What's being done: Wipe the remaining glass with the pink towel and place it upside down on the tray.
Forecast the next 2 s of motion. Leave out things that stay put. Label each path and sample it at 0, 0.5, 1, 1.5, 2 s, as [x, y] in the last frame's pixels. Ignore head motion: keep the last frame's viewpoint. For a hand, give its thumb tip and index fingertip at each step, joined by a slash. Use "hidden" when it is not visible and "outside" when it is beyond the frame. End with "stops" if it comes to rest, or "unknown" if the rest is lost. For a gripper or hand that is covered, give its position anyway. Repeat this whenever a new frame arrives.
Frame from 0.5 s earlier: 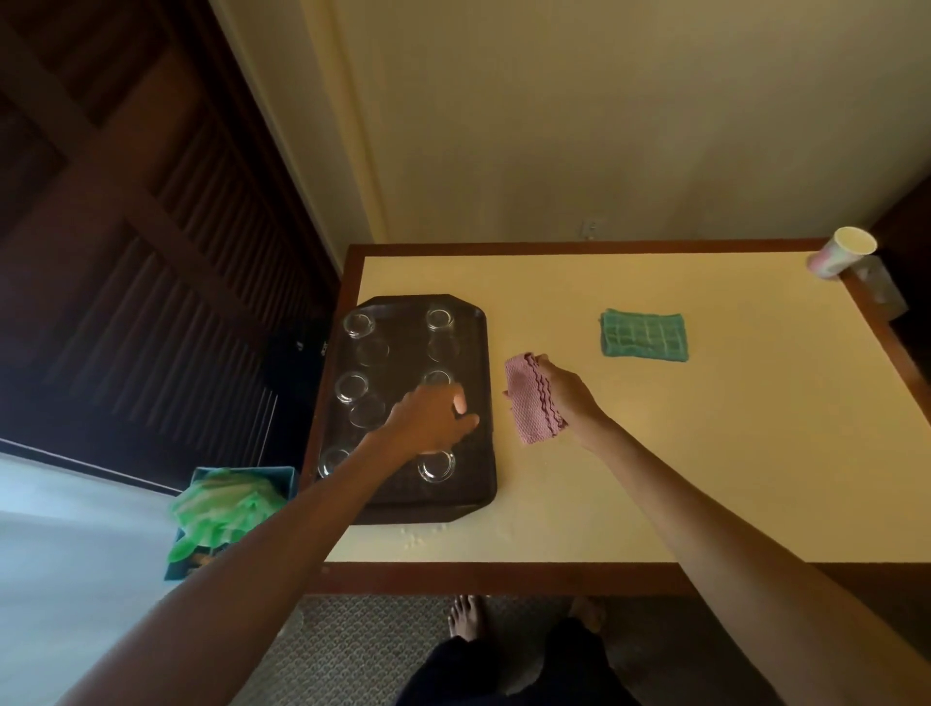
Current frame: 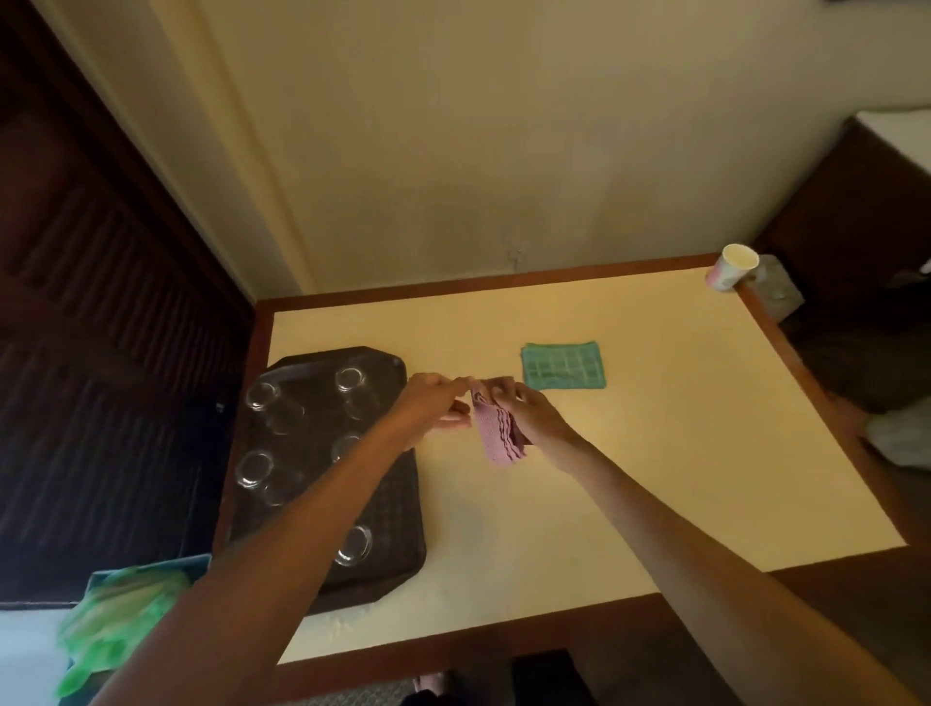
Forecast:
pink towel: [498, 425] [569, 375] [569, 363] [567, 372] [488, 378]
green towel: [563, 365] [563, 365] [563, 365] [568, 369] [487, 374]
left hand: [475, 381]/[465, 397] [546, 358]/[545, 362] [544, 350]/[543, 352] [557, 364]/[538, 366] [470, 376]/[458, 374]
right hand: [490, 391]/[482, 395] [590, 346]/[578, 350] [591, 350]/[598, 352] [579, 367]/[596, 374] [505, 369]/[520, 369]

